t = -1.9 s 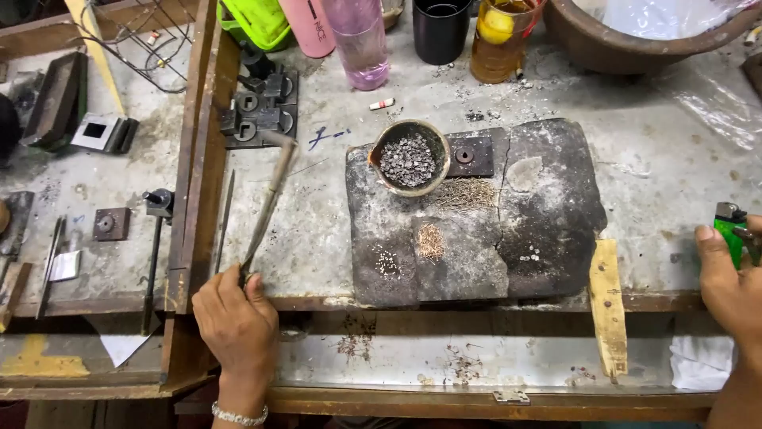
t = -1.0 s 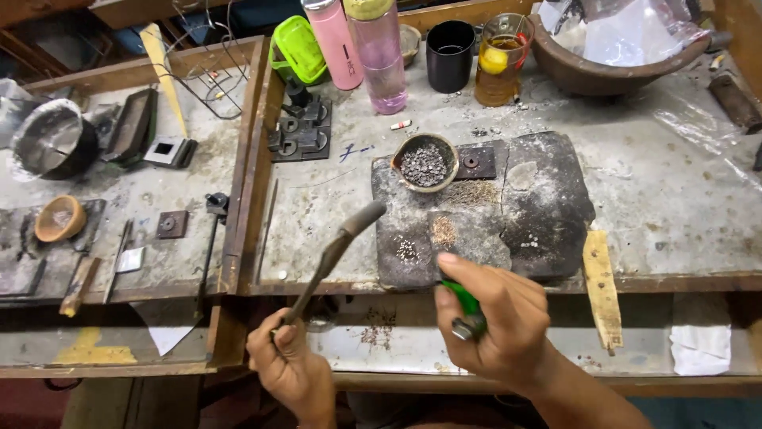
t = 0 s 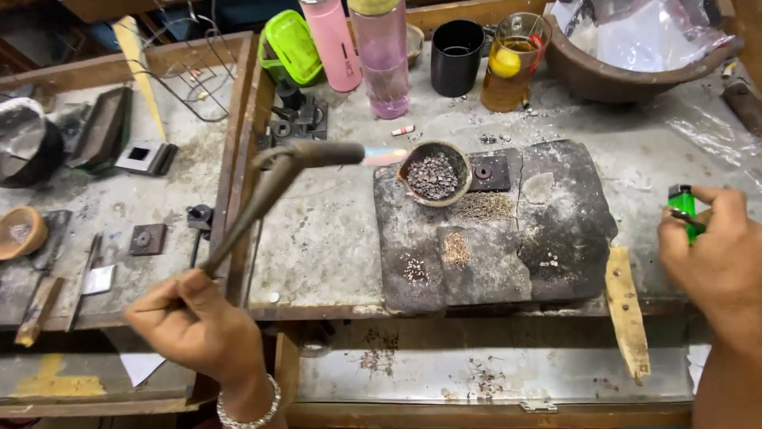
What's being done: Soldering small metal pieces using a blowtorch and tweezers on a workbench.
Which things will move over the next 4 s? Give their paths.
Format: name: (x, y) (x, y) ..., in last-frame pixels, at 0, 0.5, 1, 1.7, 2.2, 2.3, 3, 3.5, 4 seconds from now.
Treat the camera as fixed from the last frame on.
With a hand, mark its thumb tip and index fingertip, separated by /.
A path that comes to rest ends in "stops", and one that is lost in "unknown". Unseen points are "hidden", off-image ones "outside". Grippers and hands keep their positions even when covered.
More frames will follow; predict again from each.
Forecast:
metal blowtorch: (264, 193) (238, 237) (220, 224) (247, 219) (310, 281) (323, 290) (387, 315) (399, 306) (366, 344)
green lighter: (683, 214) (664, 229) stops
steel tweezers: hidden hidden (589, 206) (539, 179) (655, 316) (659, 326) (641, 337) (551, 328) (625, 344)
left hand: (185, 277)/(183, 292) (177, 279)/(185, 299) (184, 281)/(188, 301) (195, 270)/(203, 283) (219, 309)/(224, 296) (220, 301)/(230, 301) (291, 275)/(287, 298) (301, 277)/(288, 285) (262, 290)/(263, 304)
right hand: (674, 213)/(700, 194) (722, 221)/(735, 212) (558, 222)/(579, 200) (500, 181)/(523, 172) (637, 318)/(674, 318) (645, 330)/(683, 333) (632, 341)/(665, 352) (554, 364)/(568, 353) (613, 350)/(646, 357)

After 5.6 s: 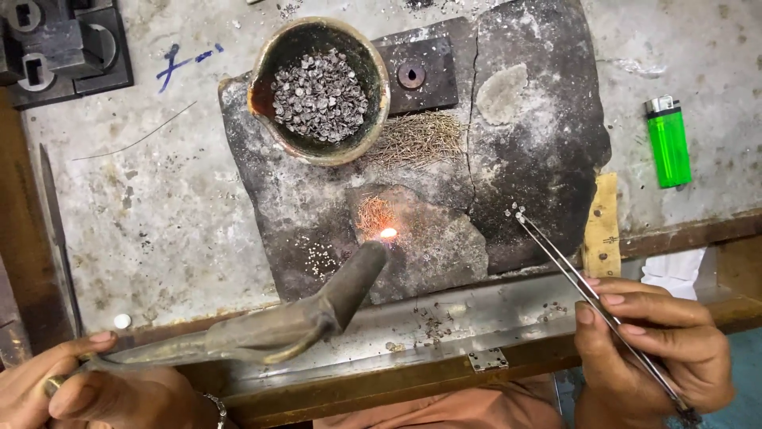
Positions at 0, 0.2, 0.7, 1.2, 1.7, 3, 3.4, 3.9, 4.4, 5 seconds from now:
metal blowtorch: (256, 334) (260, 327) (205, 342) (44, 299) (63, 293) (205, 319) (212, 309) (210, 316) (236, 319) (277, 325)
steel tweezers: (605, 315) (580, 325) (609, 323) (597, 319) (574, 323) (604, 311) (578, 311) (588, 316) (537, 341) (545, 323)
left hand: (48, 396)/(71, 377) (45, 390)/(77, 367) (109, 398)/(55, 386) outside/(18, 379) outside (0, 418)/(25, 391) (4, 413)/(29, 395) outside/(45, 377) (36, 400)/(38, 397) (101, 379)/(117, 362)
right hand: (582, 304)/(621, 338) (566, 340)/(610, 356) (592, 321)/(646, 359) (572, 327)/(605, 344) (554, 328)/(613, 353) (580, 296)/(631, 328) (561, 329)/(597, 346) (565, 309)/(614, 338) (521, 356)/(567, 368) (528, 324)/(554, 320)

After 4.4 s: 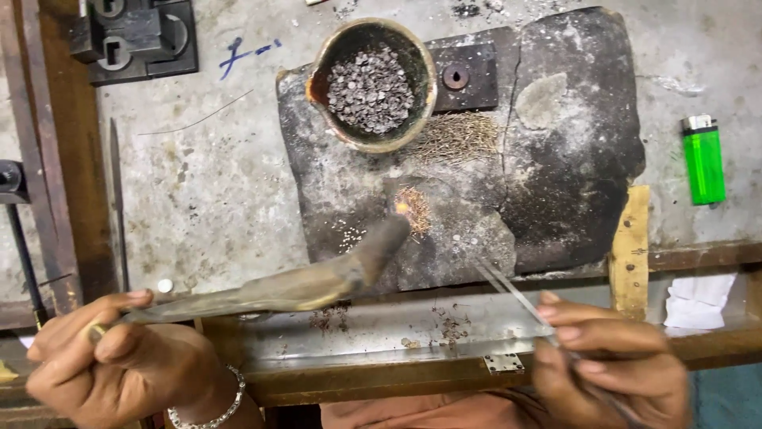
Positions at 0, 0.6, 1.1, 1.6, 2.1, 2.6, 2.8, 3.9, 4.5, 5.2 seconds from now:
metal blowtorch: (274, 292) (309, 303) (321, 304) (327, 308) (327, 310) (328, 309) (330, 307) (309, 298) (315, 279) (332, 304)
steel tweezers: (560, 341) (568, 325) (574, 311) (550, 322) (548, 324) (547, 325) (548, 326) (540, 316) (547, 330) (558, 326)
left hand: (107, 338)/(102, 339) (157, 330)/(165, 320) (169, 327)/(166, 315) (169, 328)/(164, 315) (171, 328)/(172, 315) (172, 327)/(173, 313) (173, 329)/(173, 313) (142, 333)/(170, 316) (168, 325)/(161, 317) (170, 332)/(169, 313)
right hand: (542, 355)/(589, 368) (552, 326)/(578, 323) (556, 318)/(601, 314) (533, 327)/(574, 332) (534, 332)/(573, 337) (531, 332)/(570, 340) (531, 332)/(570, 340) (516, 311)/(559, 337) (541, 353)/(578, 354) (550, 333)/(586, 345)

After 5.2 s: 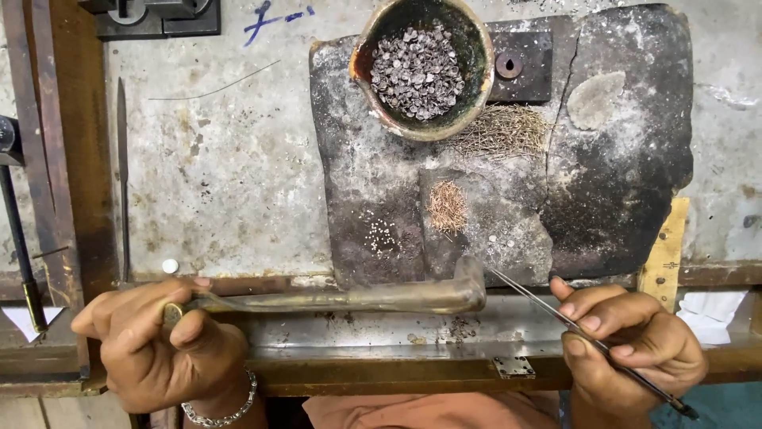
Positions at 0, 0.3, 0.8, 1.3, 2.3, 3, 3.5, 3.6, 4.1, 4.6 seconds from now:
metal blowtorch: (355, 299) (357, 298) (359, 295) (352, 297) (351, 296) (361, 291) (359, 285) (343, 281) (340, 280) (348, 288)
steel tweezers: (588, 337) (588, 342) (586, 343) (590, 344) (591, 342) (591, 345) (594, 342) (599, 334) (600, 320) (600, 320)
left hand: (185, 321)/(179, 298) (187, 320)/(182, 299) (191, 312)/(187, 293) (184, 316)/(178, 299) (182, 313)/(178, 299) (194, 308)/(185, 294) (191, 306)/(178, 296) (179, 304)/(169, 297) (173, 304)/(169, 296) (183, 306)/(180, 296)
right hand: (577, 344)/(619, 360) (573, 344)/(613, 358) (570, 344)/(610, 360) (575, 343)/(611, 360) (578, 343)/(615, 357) (572, 342)/(610, 356) (577, 341)/(620, 355) (587, 336)/(630, 343) (594, 321)/(632, 325) (595, 320)/(630, 322)

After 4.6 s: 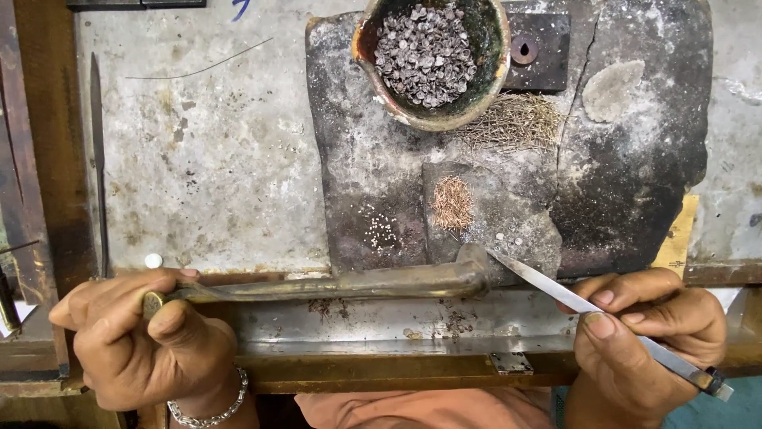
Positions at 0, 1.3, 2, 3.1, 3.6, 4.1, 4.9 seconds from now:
metal blowtorch: (345, 286) (357, 290) (359, 290) (352, 288) (358, 290) stops
steel tweezers: (605, 319) (598, 340) stops
left hand: (167, 307)/(164, 294) (180, 309)/(171, 294) (183, 304)/(170, 294) (177, 305)/(167, 296) (184, 305)/(175, 290) (185, 307)/(173, 290) (190, 303)/(179, 286)
right hand: (600, 320)/(636, 322) (584, 338)/(629, 355) stops

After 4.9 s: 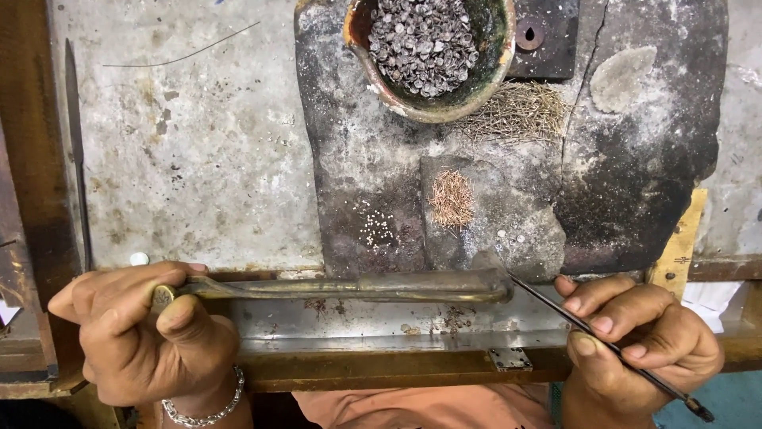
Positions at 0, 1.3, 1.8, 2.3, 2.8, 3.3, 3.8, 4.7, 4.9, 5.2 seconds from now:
metal blowtorch: (360, 288) (346, 287) (341, 284) (337, 281) (339, 281) (339, 281) (340, 280) (339, 279) (338, 280) (328, 282)
left hand: (175, 308)/(165, 288) (158, 308)/(147, 299) (154, 304)/(144, 296) (154, 305)/(142, 295) (154, 305)/(148, 296) (153, 308)/(144, 299) (156, 305)/(145, 298) (156, 304)/(145, 297) (155, 306)/(144, 299) (143, 310)/(129, 300)
right hand: (584, 338)/(631, 356) (582, 340)/(632, 357) (579, 342)/(632, 357) (577, 343)/(629, 352) (570, 346)/(626, 358) (570, 348)/(626, 360) (579, 357)/(634, 366) (577, 350)/(634, 362) (578, 350)/(633, 361) (591, 355)/(646, 365)

